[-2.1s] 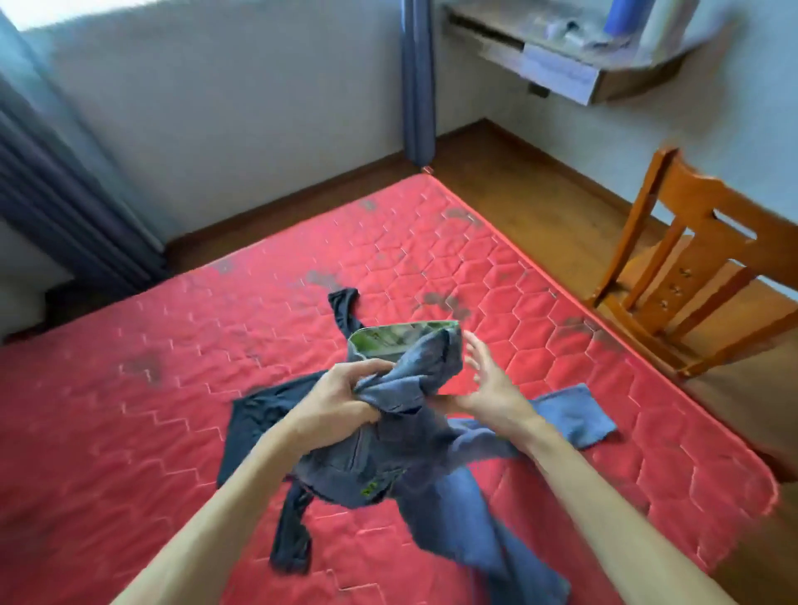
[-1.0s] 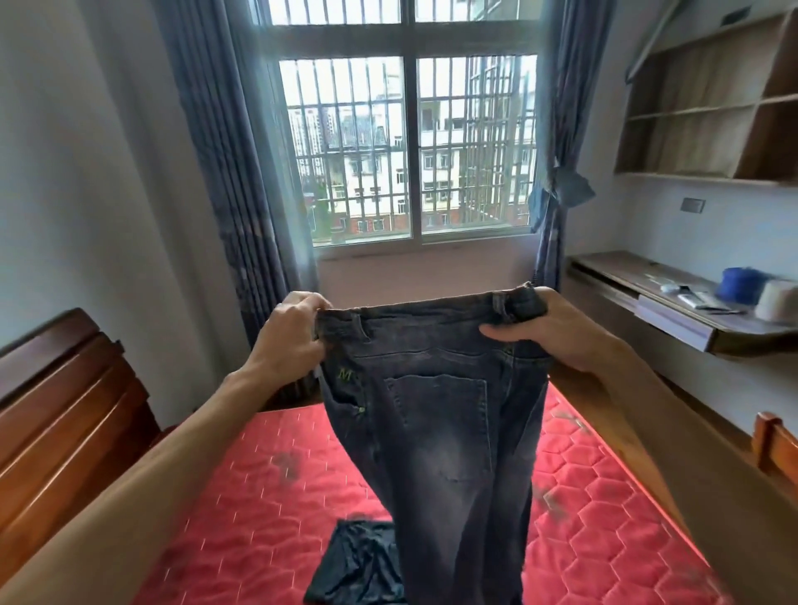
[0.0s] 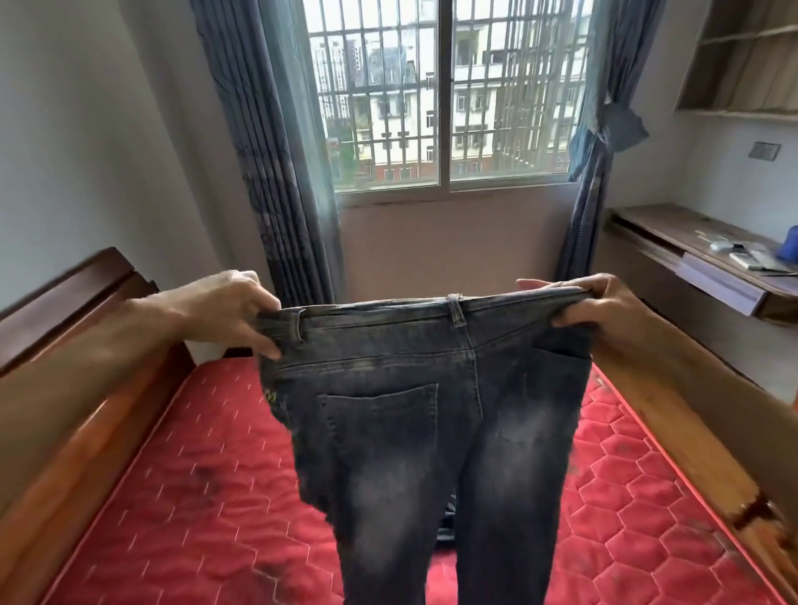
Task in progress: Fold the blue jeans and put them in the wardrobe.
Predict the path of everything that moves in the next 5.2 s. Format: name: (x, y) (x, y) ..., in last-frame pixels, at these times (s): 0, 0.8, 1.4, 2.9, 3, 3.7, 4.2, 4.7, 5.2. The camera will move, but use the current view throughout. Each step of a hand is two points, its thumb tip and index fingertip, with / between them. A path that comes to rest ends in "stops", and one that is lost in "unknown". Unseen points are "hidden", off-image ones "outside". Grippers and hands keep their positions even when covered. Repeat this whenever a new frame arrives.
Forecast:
blue jeans: (436, 437) (240, 289) (230, 488) outside outside outside outside outside outside
left hand: (281, 359)/(276, 337) (14, 153)/(25, 159) (44, 564)/(70, 540) outside outside outside outside outside outside
right hand: (553, 334)/(525, 308) (338, 180)/(338, 168) (354, 489)/(328, 488) outside outside outside outside outside outside

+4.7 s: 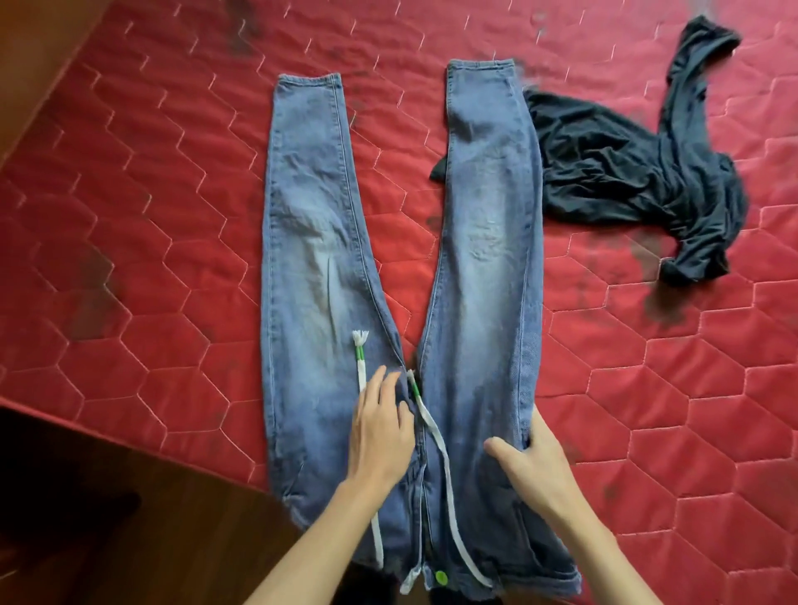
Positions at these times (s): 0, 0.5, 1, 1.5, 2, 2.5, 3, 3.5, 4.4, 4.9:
blue jeans: (430, 374) (312, 346) (326, 345) (335, 357) (342, 361) (344, 354) (331, 375) (325, 354) (345, 229) (323, 204)
left hand: (402, 402)/(400, 372) (259, 429)/(308, 424) (301, 500)/(306, 474) (296, 498)/(287, 507) (310, 575)/(314, 574) (314, 544)/(284, 521) (299, 550)/(290, 523) (267, 470)/(264, 437) (347, 197)/(347, 174) (298, 160)/(316, 128)
right hand: (493, 449)/(491, 407) (281, 479)/(276, 400) (322, 571)/(351, 528) (431, 535)/(426, 517) outside (424, 583)/(427, 571) (393, 537)/(401, 541) (396, 479)/(412, 465) (332, 178)/(318, 166) (386, 177)/(405, 131)

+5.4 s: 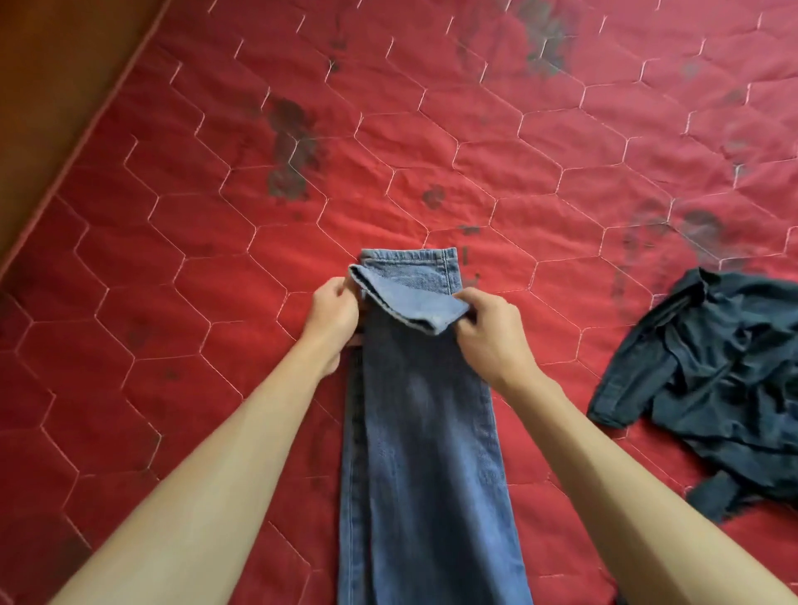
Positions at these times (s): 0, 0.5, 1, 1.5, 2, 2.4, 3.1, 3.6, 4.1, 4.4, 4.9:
blue jeans: (424, 443) (422, 449) (441, 583) outside outside outside outside outside outside outside outside
left hand: (360, 270)/(370, 291) (366, 292)/(361, 299) outside outside outside outside outside outside outside outside outside
right hand: (458, 319)/(447, 317) (455, 273)/(451, 282) (485, 596)/(487, 591) outside outside outside outside outside outside outside outside

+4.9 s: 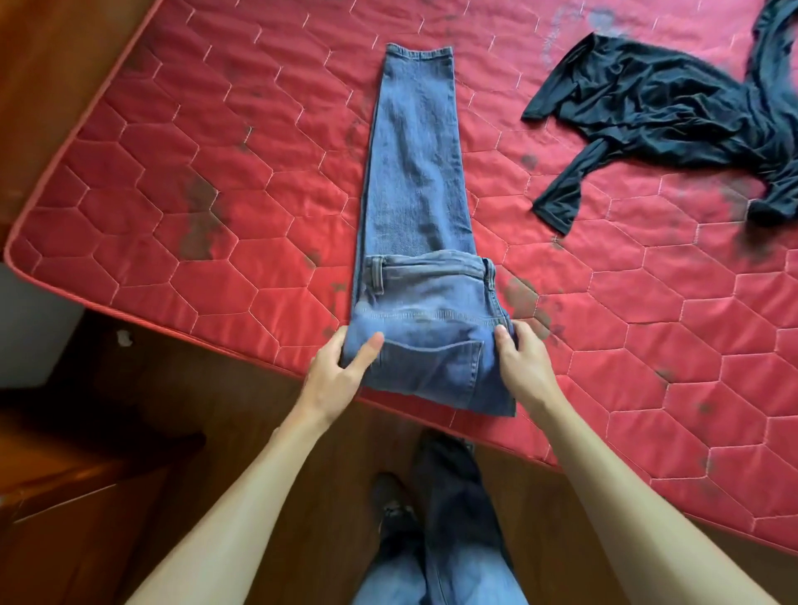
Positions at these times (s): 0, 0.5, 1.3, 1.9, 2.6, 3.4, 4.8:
blue jeans: (424, 287) (425, 294) (418, 291) (418, 300) (422, 309) (415, 206) (419, 209)
left hand: (382, 335)/(372, 326) (401, 382)/(390, 383) (380, 355)/(371, 325) (397, 360)/(372, 323) (350, 359)/(335, 339) (363, 209)/(346, 204) (399, 216)/(385, 185)
right hand: (500, 326)/(492, 331) (474, 366)/(481, 366) (469, 337)/(483, 330) (462, 374)/(478, 335) (503, 370)/(516, 326) (467, 184)/(467, 192) (464, 215)/(490, 210)

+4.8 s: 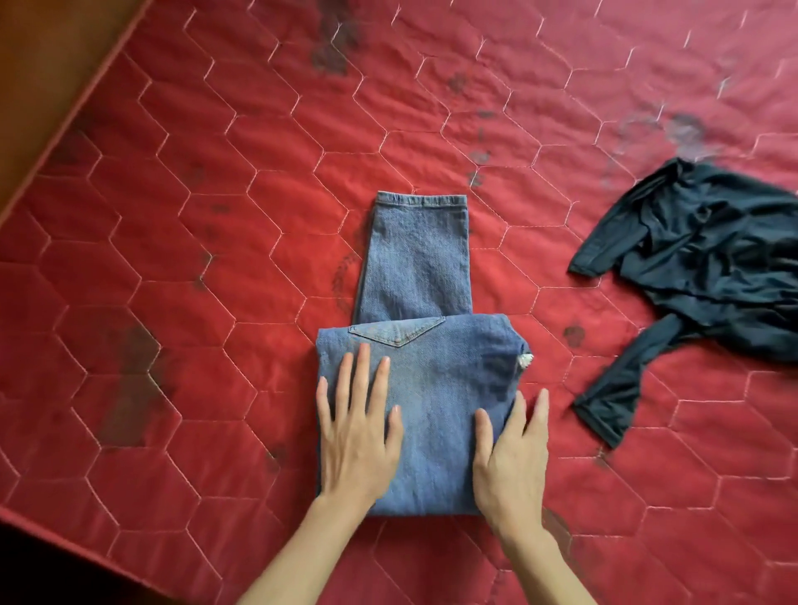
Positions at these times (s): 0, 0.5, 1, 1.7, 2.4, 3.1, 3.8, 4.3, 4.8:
blue jeans: (424, 393) (414, 409) (415, 427) (447, 274) (449, 255) (444, 310) hidden hidden hidden
left hand: (395, 412)/(381, 363) (338, 481)/(315, 432) (349, 473)/(309, 443) (374, 179)/(389, 213) (442, 242)/(425, 190) (404, 281)/(392, 289) unknown
right hand: (483, 414)/(517, 397) (469, 491)/(480, 483) (475, 497)/(482, 518) (561, 253)/(530, 262) (459, 278)/(494, 239) (499, 305)/(500, 314) unknown

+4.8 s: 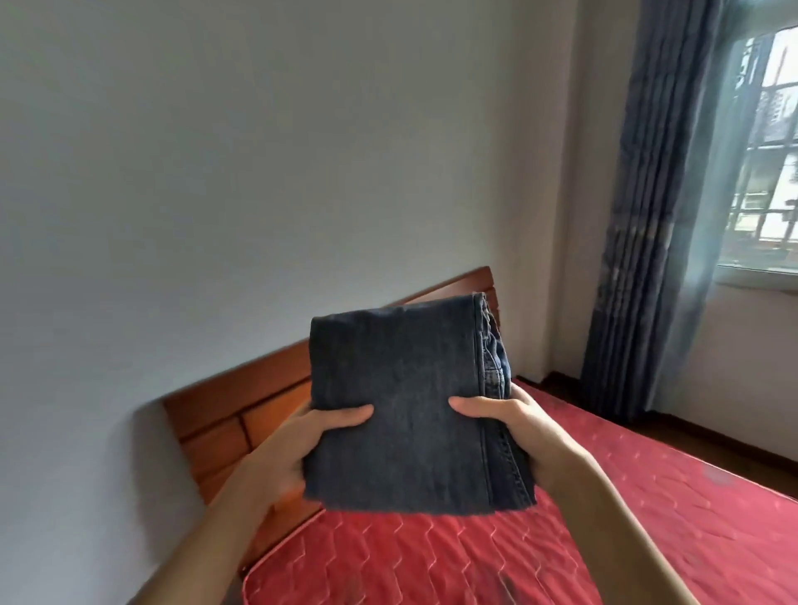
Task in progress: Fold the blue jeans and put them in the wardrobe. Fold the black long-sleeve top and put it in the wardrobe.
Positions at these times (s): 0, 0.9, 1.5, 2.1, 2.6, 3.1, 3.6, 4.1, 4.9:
blue jeans: (411, 409) outside hidden hidden hidden hidden hidden hidden hidden
left hand: (381, 414)/(368, 397) outside unknown
right hand: (452, 410)/(447, 389) outside outside unknown

